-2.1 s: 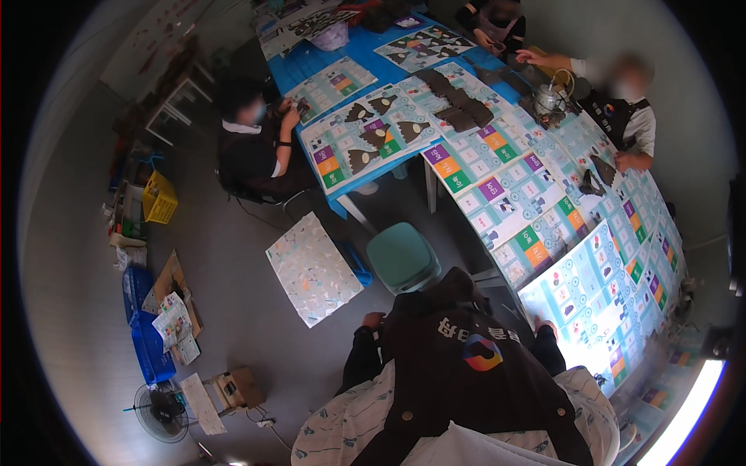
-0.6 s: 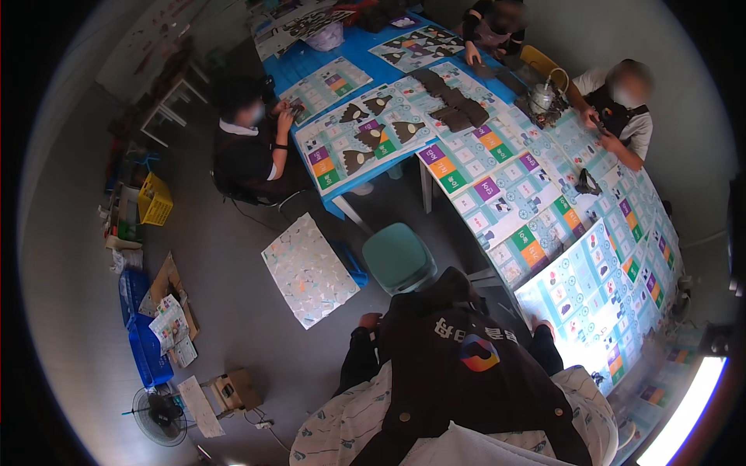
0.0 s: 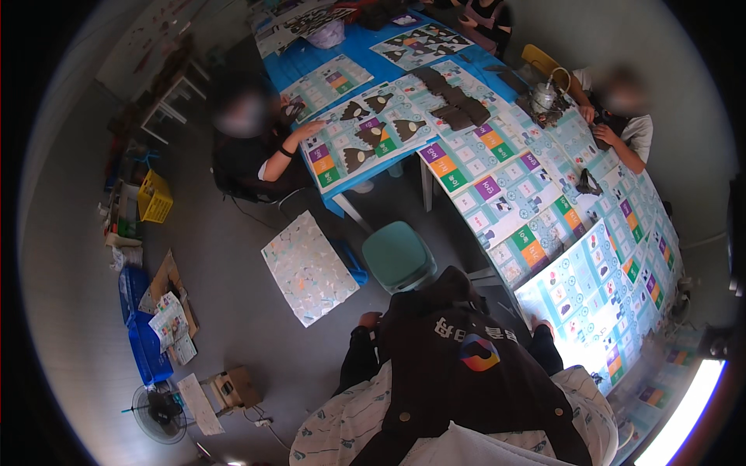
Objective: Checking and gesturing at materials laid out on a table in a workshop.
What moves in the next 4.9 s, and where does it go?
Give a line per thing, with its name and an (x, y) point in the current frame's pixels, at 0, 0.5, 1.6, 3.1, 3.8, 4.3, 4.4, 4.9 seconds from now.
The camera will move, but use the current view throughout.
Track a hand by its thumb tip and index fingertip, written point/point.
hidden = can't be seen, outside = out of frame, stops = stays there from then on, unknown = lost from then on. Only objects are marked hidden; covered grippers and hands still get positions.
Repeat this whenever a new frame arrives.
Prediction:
left hand: (381, 321)/(382, 314) (382, 325)/(382, 318) (385, 379)/(387, 376) (351, 349)/(348, 352) (355, 343)/(359, 342) (367, 347)/(371, 343) (369, 342)/(373, 337) (373, 320)/(375, 321)

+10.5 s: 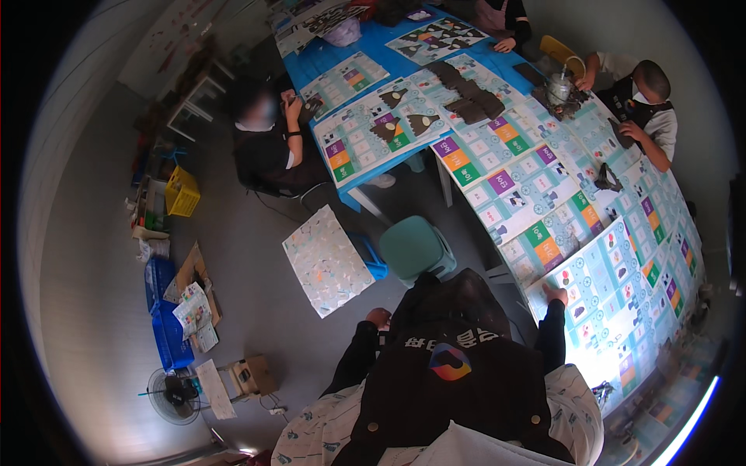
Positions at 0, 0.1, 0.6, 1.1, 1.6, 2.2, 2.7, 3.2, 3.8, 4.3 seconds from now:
left hand: (387, 321)/(388, 320) (389, 322)/(388, 319) (390, 323)/(389, 319) (391, 323)/(390, 320) (388, 324)/(389, 322) (392, 323)/(392, 321) (402, 338)/(403, 340) (398, 345)/(399, 346) (386, 337)/(391, 339) (391, 332)/(393, 332)
right hand: (544, 286)/(557, 293) (544, 286)/(557, 293) (544, 285)/(557, 294) (545, 287)/(557, 293) (545, 286)/(557, 293) (546, 284)/(561, 290) (528, 244)/(539, 255) (550, 273)/(555, 285) (552, 287)/(561, 301) (550, 287)/(559, 298)

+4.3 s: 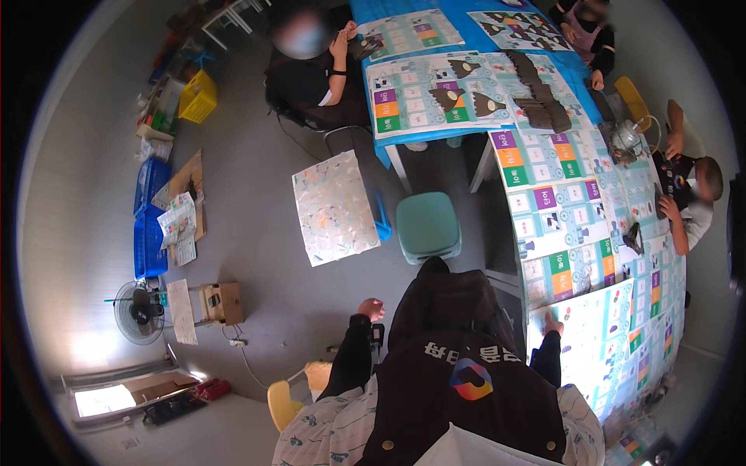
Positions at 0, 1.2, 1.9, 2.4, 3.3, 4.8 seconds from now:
left hand: (382, 304)/(384, 304) (370, 244)/(380, 233) (391, 292)/(386, 287) (381, 311)/(381, 316) (381, 307)/(383, 310) (389, 302)/(386, 298)

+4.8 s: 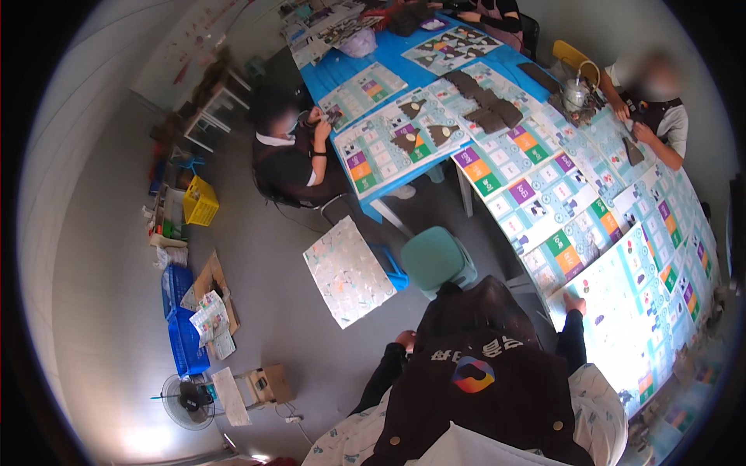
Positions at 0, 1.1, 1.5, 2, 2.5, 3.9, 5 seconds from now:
right hand: (565, 294)/(577, 302) (565, 294)/(577, 302) (565, 294)/(577, 302) (565, 294)/(577, 302) (565, 294)/(576, 302) (489, 303)/(491, 301) (547, 288)/(565, 283)

